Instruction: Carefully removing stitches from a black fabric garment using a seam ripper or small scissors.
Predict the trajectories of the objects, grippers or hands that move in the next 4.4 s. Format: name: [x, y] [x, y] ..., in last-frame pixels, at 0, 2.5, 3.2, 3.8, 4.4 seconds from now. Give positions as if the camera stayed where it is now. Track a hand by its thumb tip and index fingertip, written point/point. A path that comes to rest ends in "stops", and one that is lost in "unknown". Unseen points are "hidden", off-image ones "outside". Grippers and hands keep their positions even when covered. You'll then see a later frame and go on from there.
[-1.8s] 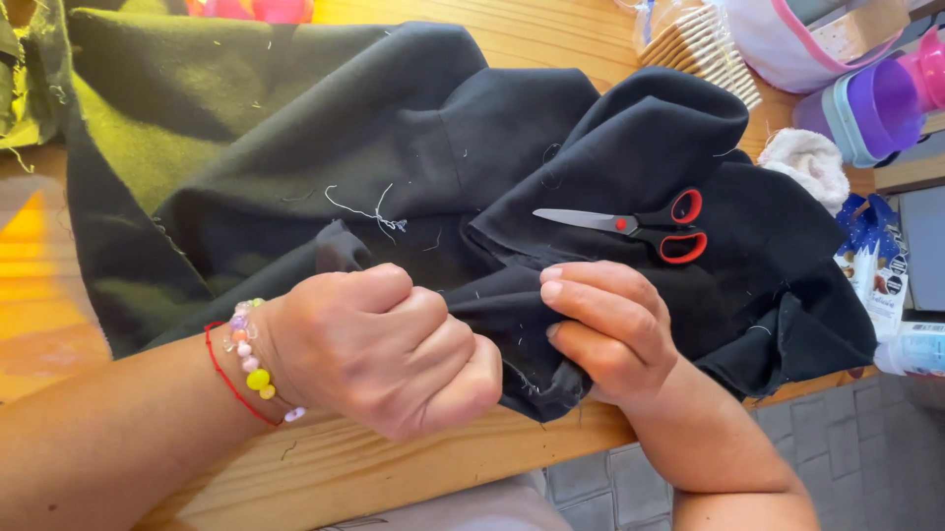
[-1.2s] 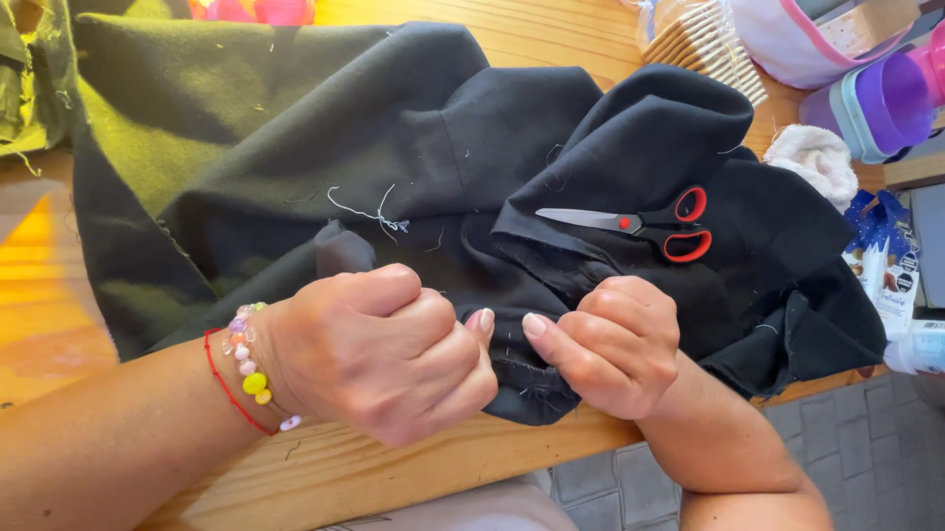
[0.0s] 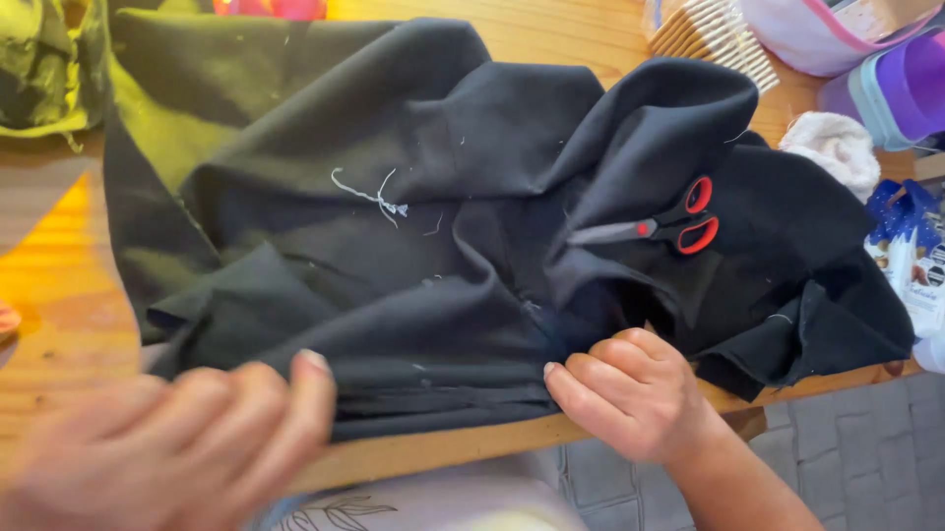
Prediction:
black fabric garment: [465, 229] [501, 254] [471, 276] [473, 280] [464, 271]
red and black handled scissors: [648, 229] [779, 523] [658, 435] [626, 443] [646, 405]
left hand: [289, 399]/[301, 357] [243, 334]/[324, 260] [153, 480]/[153, 481] [166, 449]/[174, 472] [121, 465]/[169, 457]
right hand: [556, 372]/[558, 374] [683, 411]/[664, 382] [595, 380]/[589, 360] [588, 387]/[568, 383] [618, 376]/[589, 365]

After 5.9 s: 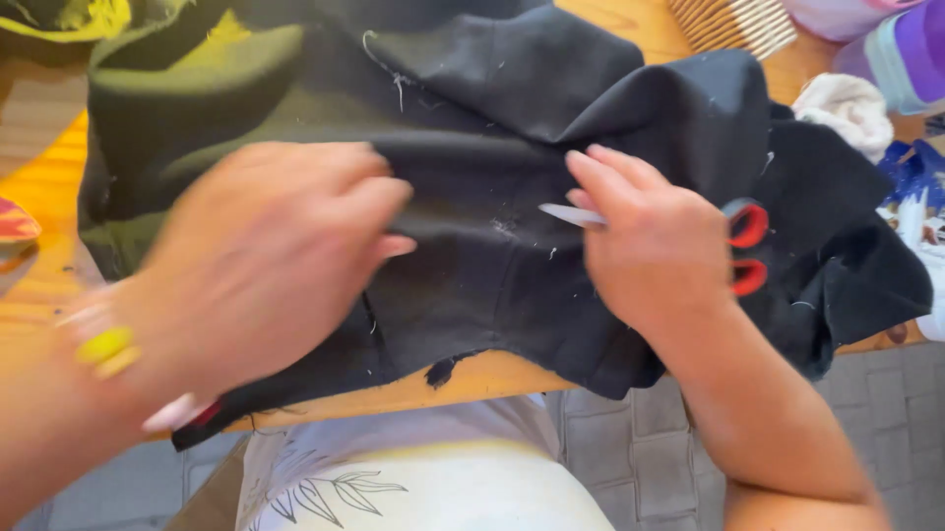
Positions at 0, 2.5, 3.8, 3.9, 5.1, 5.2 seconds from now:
black fabric garment: [472, 207] [497, 216] [496, 236] [497, 236] [438, 182] [436, 181]
red and black handled scissors: [660, 233] [813, 328] [695, 401] [775, 365] [607, 260] [624, 260]
right hand: [596, 198]/[576, 159] [729, 285]/[747, 243] [662, 397]/[633, 372] [726, 340]/[699, 324] [548, 263]/[554, 266] [561, 267]/[566, 268]

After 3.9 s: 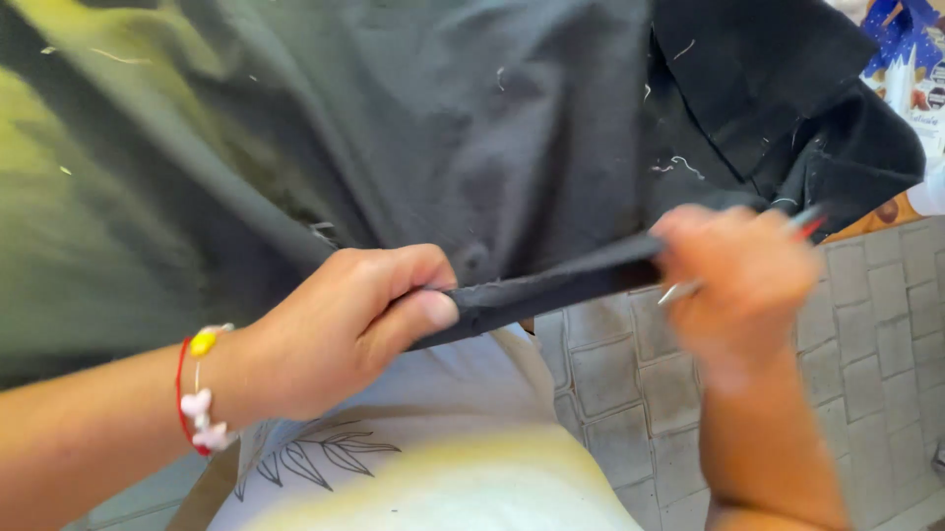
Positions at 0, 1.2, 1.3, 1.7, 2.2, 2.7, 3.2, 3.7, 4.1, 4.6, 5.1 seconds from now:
black fabric garment: [421, 162] [337, 105] [336, 105] [332, 107] [326, 101] [314, 86] [318, 88] [316, 90] [313, 86] [325, 84] [381, 91]
red and black handled scissors: [741, 260] [543, 169] [561, 166] [558, 179] [512, 144] [463, 127] [473, 138] [516, 89] [455, 147] [556, 154] [549, 168]
left hand: [446, 307]/[424, 325] [374, 146]/[397, 159] [361, 139]/[367, 138] [349, 127]/[361, 142] [378, 154]/[375, 172] [378, 172]/[372, 168] [378, 170]/[380, 164] [374, 162]/[373, 159] [371, 161]/[373, 156] [330, 131]/[333, 128] [353, 133]/[364, 15]
right hand: [687, 241]/[661, 229] [479, 183]/[485, 184] [495, 186]/[499, 185] [508, 186]/[488, 187] [415, 181]/[415, 148] [401, 152]/[412, 166] [382, 141]/[376, 133] [466, 67]/[452, 75] [399, 137]/[384, 140] [484, 198]/[476, 167] [472, 189]/[473, 187]

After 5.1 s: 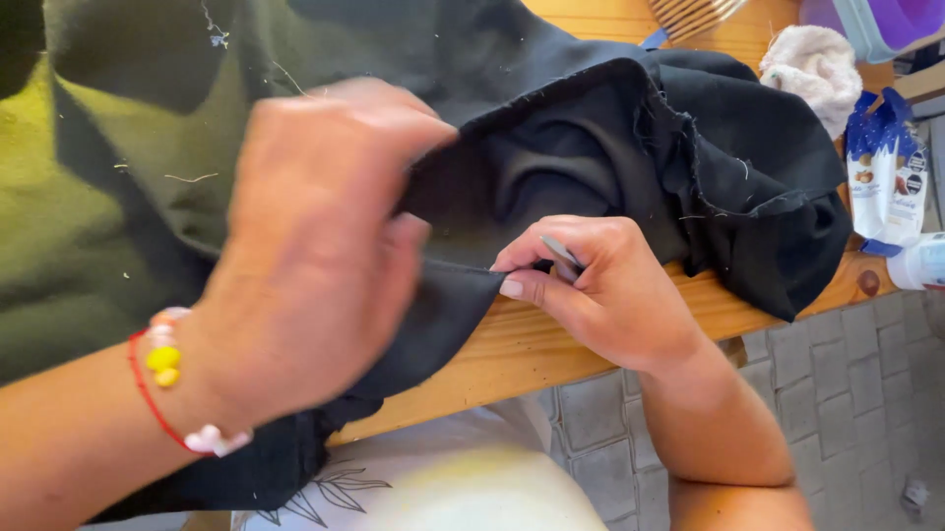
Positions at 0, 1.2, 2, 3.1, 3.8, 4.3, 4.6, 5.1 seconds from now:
black fabric garment: [421, 184] [357, 193] stops
red and black handled scissors: [579, 267] [558, 291] [569, 291] [572, 293] [573, 280] [550, 272] [553, 261] [591, 285]
left hand: [402, 242]/[428, 148] [471, 283]/[471, 289] [469, 281]/[480, 287] [463, 277]/[476, 280] [473, 284]/[485, 286] [478, 289]/[469, 287] [478, 288]/[482, 290] [473, 285]/[482, 287]
right hand: [503, 280]/[504, 278] [498, 266]/[493, 277] [495, 278]/[492, 286] [507, 270]/[503, 271] [503, 277]/[502, 278] [488, 270]/[504, 276] [498, 288]/[505, 256] [537, 291]/[521, 292]

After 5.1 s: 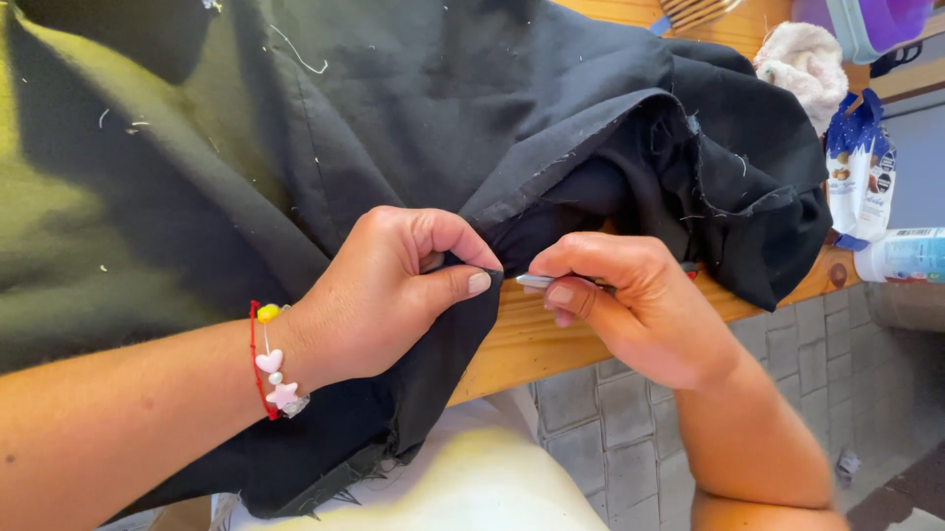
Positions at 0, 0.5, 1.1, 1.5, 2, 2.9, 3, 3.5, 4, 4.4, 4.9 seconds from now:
red and black handled scissors: [605, 280] [601, 269] [595, 272] [591, 272] [601, 276] [601, 288] [597, 294] [630, 277] [619, 291] [618, 293] [622, 273]
left hand: [484, 278]/[494, 280] [474, 279]/[488, 293] [476, 284]/[487, 298] [474, 284]/[486, 300] [475, 286]/[485, 303] [490, 292]/[499, 294] [489, 292]/[499, 293] [487, 282]/[500, 284] stops
right hand: [549, 285]/[533, 285] [526, 291]/[544, 299] [519, 301]/[541, 304] [519, 299]/[536, 307] [518, 294]/[535, 306] [512, 277]/[510, 282] [517, 274]/[516, 285] [546, 278]/[556, 185] [524, 272]/[525, 286] [527, 272]/[529, 287] [531, 254]/[532, 243]

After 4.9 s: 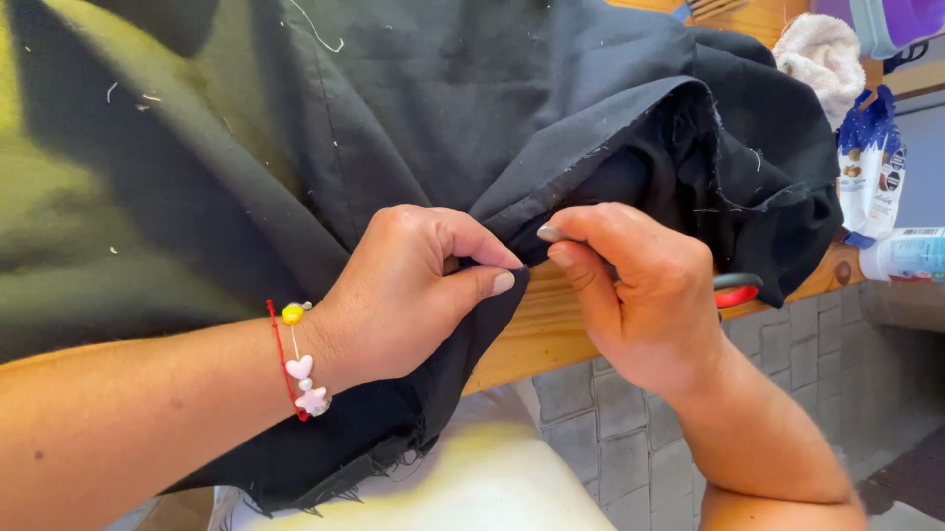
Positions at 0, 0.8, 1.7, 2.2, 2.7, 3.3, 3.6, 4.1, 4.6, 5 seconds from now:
red and black handled scissors: [645, 267] [625, 287] [641, 273] [633, 281] [661, 307] [629, 309] [637, 296] [622, 291] [652, 285] [614, 272]
left hand: [508, 276]/[518, 272] [506, 273]/[516, 276] [507, 278]/[521, 274] [522, 274]/[531, 280] [503, 305]/[508, 322] [502, 296]/[526, 310] [521, 300]/[525, 292] [525, 282]/[541, 269] [524, 285]/[532, 277] [525, 292]/[530, 291]
right hand: [551, 245]/[553, 234] [565, 286]/[530, 276] [566, 257]/[576, 272] [545, 269]/[562, 277] [576, 306]/[578, 299] [534, 316]/[545, 290] [560, 280]/[561, 279] [552, 277]/[547, 277] [606, 268]/[586, 271] [575, 276]/[550, 274]

